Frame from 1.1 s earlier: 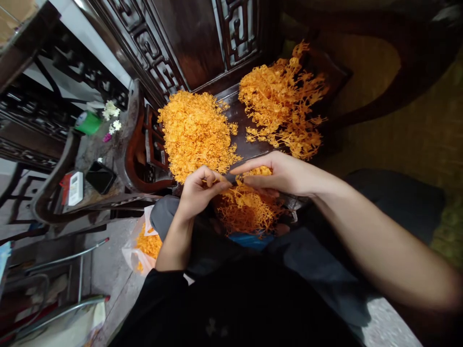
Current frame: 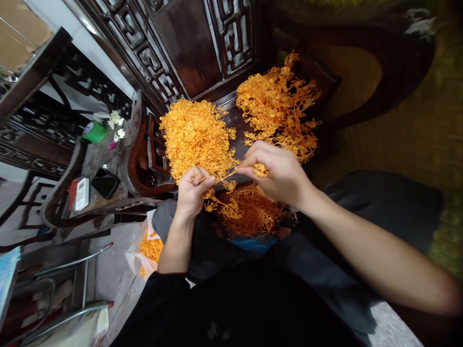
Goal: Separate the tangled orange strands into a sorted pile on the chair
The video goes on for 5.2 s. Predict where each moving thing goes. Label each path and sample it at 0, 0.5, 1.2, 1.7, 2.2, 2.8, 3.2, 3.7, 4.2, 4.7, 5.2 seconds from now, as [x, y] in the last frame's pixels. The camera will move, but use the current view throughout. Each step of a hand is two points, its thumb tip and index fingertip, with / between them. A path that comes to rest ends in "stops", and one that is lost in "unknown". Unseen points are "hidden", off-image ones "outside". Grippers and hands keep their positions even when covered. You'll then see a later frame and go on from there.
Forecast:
orange branched plastic sprig: [221, 196] [221, 196] [216, 196] [217, 184] [223, 190] [224, 172] [214, 188] [262, 199] [238, 178] [232, 168] [233, 168]
handful of orange florets: [260, 170] [251, 175] [239, 181] [261, 166] [261, 168] [261, 171] [261, 173] [258, 173] [290, 137] [261, 168] [249, 170]
left hand: [215, 177]/[194, 184] [214, 177]/[193, 184] [212, 176]/[193, 189] [204, 167]/[191, 180] [208, 165]/[197, 178] [210, 183]/[219, 156] [189, 236]/[193, 214] [242, 199]/[245, 192] [231, 186]/[232, 194] [224, 178]/[225, 184] [227, 180]/[228, 182]
right hand: [240, 168]/[242, 171] [235, 176]/[227, 177] [221, 184]/[222, 186] [238, 166]/[228, 162] [221, 229]/[221, 232] [225, 193]/[219, 178] [233, 182]/[237, 186] [233, 183]/[238, 187] [264, 137]/[273, 141] [238, 179]/[238, 178] [226, 177]/[232, 181]

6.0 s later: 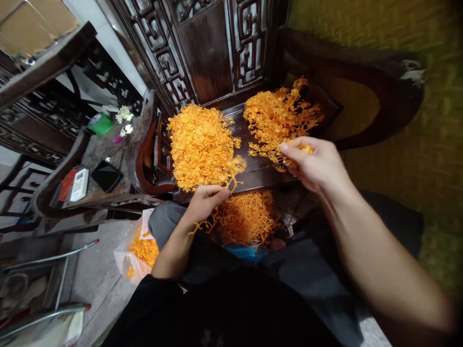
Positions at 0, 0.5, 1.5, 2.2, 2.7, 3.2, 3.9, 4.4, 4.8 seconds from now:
orange branched plastic sprig: [228, 185] [233, 178] [235, 181] [231, 184] [234, 236] [216, 224] [210, 264] hidden hidden
handful of orange florets: [302, 151] [278, 166] [300, 154] [258, 177] [260, 180] [267, 184] [262, 166] [196, 125] hidden
left hand: [234, 192]/[227, 204] [232, 190]/[228, 202] [232, 187]/[229, 198] [242, 189]/[239, 179] [244, 198]/[242, 204] [242, 202]/[233, 209] [242, 211]/[239, 218] [250, 210]/[250, 214] [250, 217]/[249, 220]
right hand: [275, 147]/[280, 153] [260, 167]/[259, 162] [271, 150]/[270, 143] [237, 175]/[235, 183] [239, 181]/[233, 176] [246, 180]/[242, 182] [248, 163]/[250, 163] [189, 128]/[194, 124] [178, 143]/[182, 122]

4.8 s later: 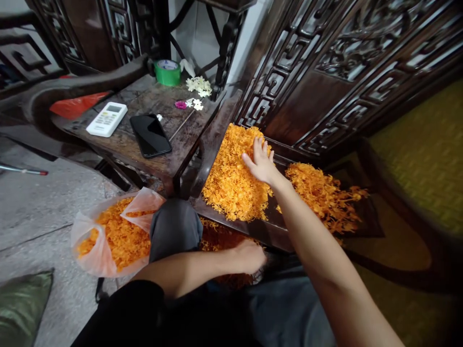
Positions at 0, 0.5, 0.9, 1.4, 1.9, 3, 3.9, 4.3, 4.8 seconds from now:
long orange branched plastic sprig: hidden hidden hidden [349, 226] [441, 204] [343, 276] [280, 247] [280, 254] [274, 250]
left hand: [255, 264]/[252, 267] [271, 266]/[273, 261] [240, 262]/[245, 262] [266, 265]/[263, 257] unknown
right hand: [243, 154]/[255, 137] [281, 145]/[288, 128] [366, 206]/[361, 200] [356, 232]/[348, 224] outside [310, 285]/[309, 286] [356, 220]/[342, 217] [412, 231]/[380, 230] unknown

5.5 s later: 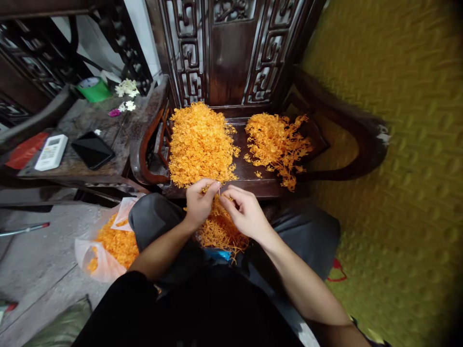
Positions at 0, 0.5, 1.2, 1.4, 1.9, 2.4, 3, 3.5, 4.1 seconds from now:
long orange branched plastic sprig: [218, 200] [218, 194] [226, 188] [224, 190] [212, 198] [204, 205] [208, 190] [215, 187] [210, 201]
left hand: [219, 180]/[219, 186] [201, 171]/[216, 162] [227, 187]/[229, 171] [226, 183]/[226, 182] [208, 166]/[206, 174] [204, 164]/[202, 175] [193, 154]/[196, 165] [200, 158]/[203, 172] [176, 156]/[180, 171]
right hand: [220, 196]/[230, 211] [246, 156]/[241, 158] [231, 183]/[231, 183] [226, 194]/[228, 195] [232, 207]/[220, 204] [207, 226]/[207, 234] [239, 166]/[239, 160] [213, 186]/[220, 189] [241, 165]/[242, 159]

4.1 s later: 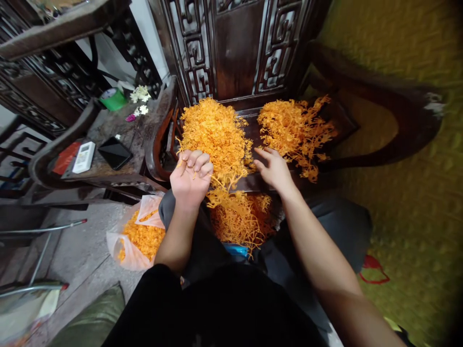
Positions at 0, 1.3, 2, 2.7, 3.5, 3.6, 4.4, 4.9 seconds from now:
long orange branched plastic sprig: [221, 193] [241, 167] [245, 175] [264, 239] [327, 247] [323, 245] [324, 259] [315, 263]
left hand: [185, 150]/[189, 165] [246, 175]/[240, 184] [244, 180]/[241, 174] [255, 177]/[241, 175] [262, 158]/[262, 158] [262, 156]/[261, 158] [290, 177]/[286, 168] [295, 194]/[292, 189]
right hand: [253, 156]/[254, 150] [250, 176]/[259, 153] [248, 176]/[246, 168] [257, 183]/[253, 180] [318, 202]/[306, 209] [315, 201]/[303, 209] [315, 212]/[304, 224] [295, 214]/[288, 224]

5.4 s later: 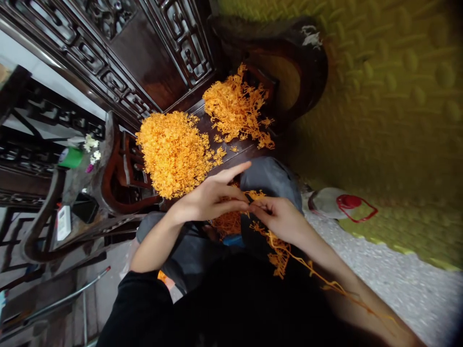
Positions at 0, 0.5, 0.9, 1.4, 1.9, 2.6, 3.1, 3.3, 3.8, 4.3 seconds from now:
long orange branched plastic sprig: [280, 251] [252, 234] [258, 231] [260, 231] [233, 202] [214, 224] [226, 251] [225, 250] [225, 210] [216, 193]
left hand: [245, 206]/[246, 208] [249, 178]/[252, 178] [221, 143]/[222, 147] [218, 143]/[213, 142] [219, 153]/[215, 152] [207, 150]/[204, 152] [210, 146]/[215, 144] [210, 146]/[213, 146] [205, 208]/[226, 176] [210, 190]/[212, 184]
right hand: [250, 207]/[254, 219] [235, 202]/[243, 218] [232, 201]/[244, 215] [246, 188]/[252, 204] [214, 185]/[222, 198] [205, 215]/[210, 229] [214, 209]/[218, 220] [224, 206]/[218, 214] [253, 180]/[250, 161] [223, 179]/[227, 168]

